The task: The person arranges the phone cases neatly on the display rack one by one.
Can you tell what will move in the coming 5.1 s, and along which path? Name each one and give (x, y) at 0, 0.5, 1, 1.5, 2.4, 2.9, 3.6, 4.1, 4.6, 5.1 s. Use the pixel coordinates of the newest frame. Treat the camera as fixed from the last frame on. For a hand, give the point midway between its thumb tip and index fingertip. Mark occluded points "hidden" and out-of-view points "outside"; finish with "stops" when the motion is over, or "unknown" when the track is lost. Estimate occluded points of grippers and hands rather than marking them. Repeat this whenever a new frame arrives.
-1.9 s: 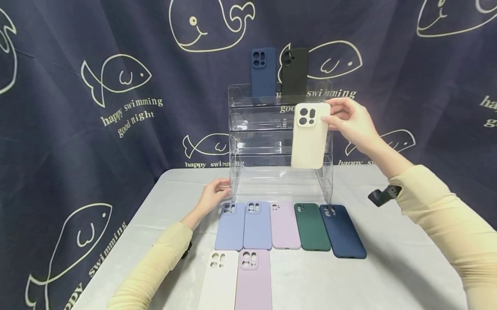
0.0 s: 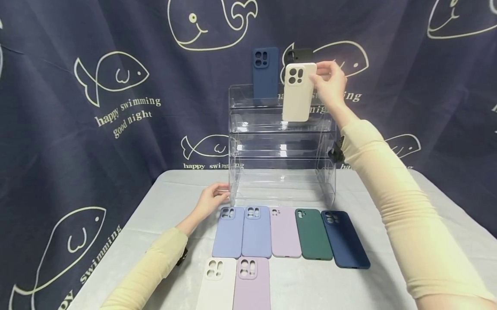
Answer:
right hand: (319, 69) (317, 80) (321, 82) (323, 91) (315, 124) (305, 151) (283, 193) (271, 227) (264, 260) (265, 271)

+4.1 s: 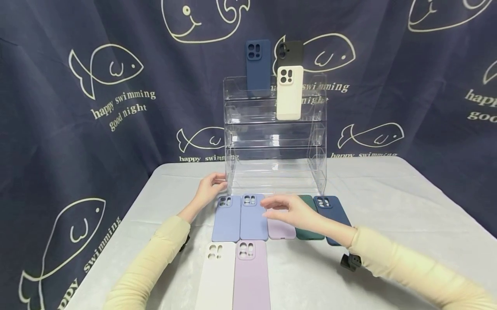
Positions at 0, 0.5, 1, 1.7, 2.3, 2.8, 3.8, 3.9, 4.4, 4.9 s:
lilac phone case: (252, 276) (252, 276) (252, 276) (253, 279) (254, 277) (257, 261) (268, 214) (268, 207) (270, 172) (271, 138)
right hand: (268, 211) (261, 242) (263, 252) (266, 259) (271, 258) (271, 233) (281, 187) (281, 180) (284, 143) (290, 111)

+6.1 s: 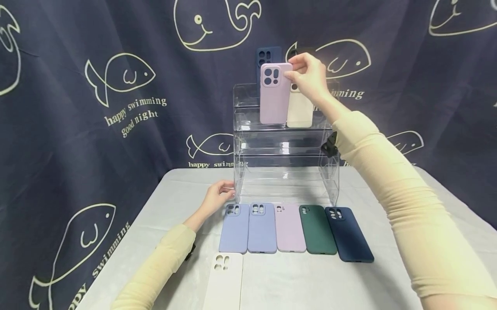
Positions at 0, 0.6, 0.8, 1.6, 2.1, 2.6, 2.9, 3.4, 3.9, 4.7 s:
right hand: (293, 66) (288, 71) (289, 74) (295, 85) (313, 95) (330, 122) (340, 140) (346, 160) (345, 175) (341, 179)

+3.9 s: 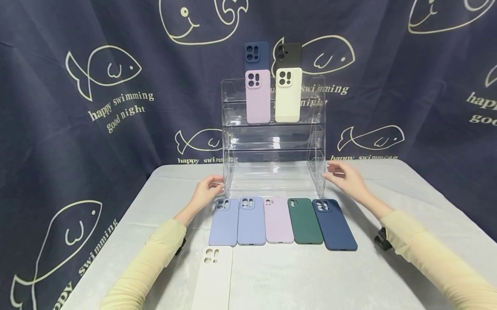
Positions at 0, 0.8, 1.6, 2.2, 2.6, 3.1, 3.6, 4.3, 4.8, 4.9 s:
white phone case: (213, 281) (213, 281) (213, 281) (213, 281) (213, 281) (213, 281) (214, 285) (212, 266) (221, 247) (224, 245)
left hand: (228, 183) (227, 183) (225, 186) (218, 215) (218, 237) (216, 248) (212, 257) (214, 236) (225, 216) (227, 215)

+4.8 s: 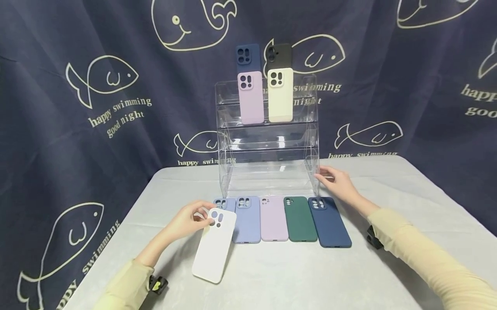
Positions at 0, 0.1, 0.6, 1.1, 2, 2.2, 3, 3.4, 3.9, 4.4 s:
white phone case: (214, 245) (217, 243) (232, 214) (244, 189) (258, 144) (261, 136) (271, 112) (276, 113) (280, 122) (278, 122)
left hand: (219, 215) (221, 214) (227, 189) (237, 166) (249, 122) (251, 114) (262, 94) (269, 95) (275, 100) (268, 109)

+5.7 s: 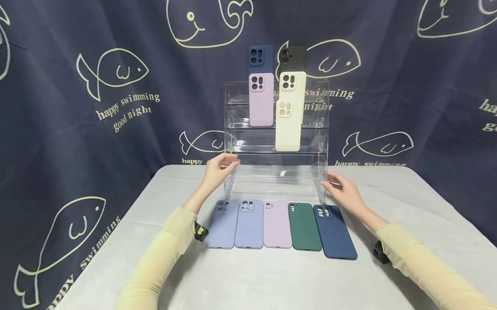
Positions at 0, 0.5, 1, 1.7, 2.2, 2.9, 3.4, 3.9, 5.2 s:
light blue phone case: (222, 224) (222, 224) (222, 224) (222, 224) (222, 224) (222, 222) (222, 215) (226, 198) (245, 128)
left hand: (242, 159) (227, 174) (218, 183) (225, 201) (225, 204) (223, 203) (222, 192) (223, 174) (236, 108)

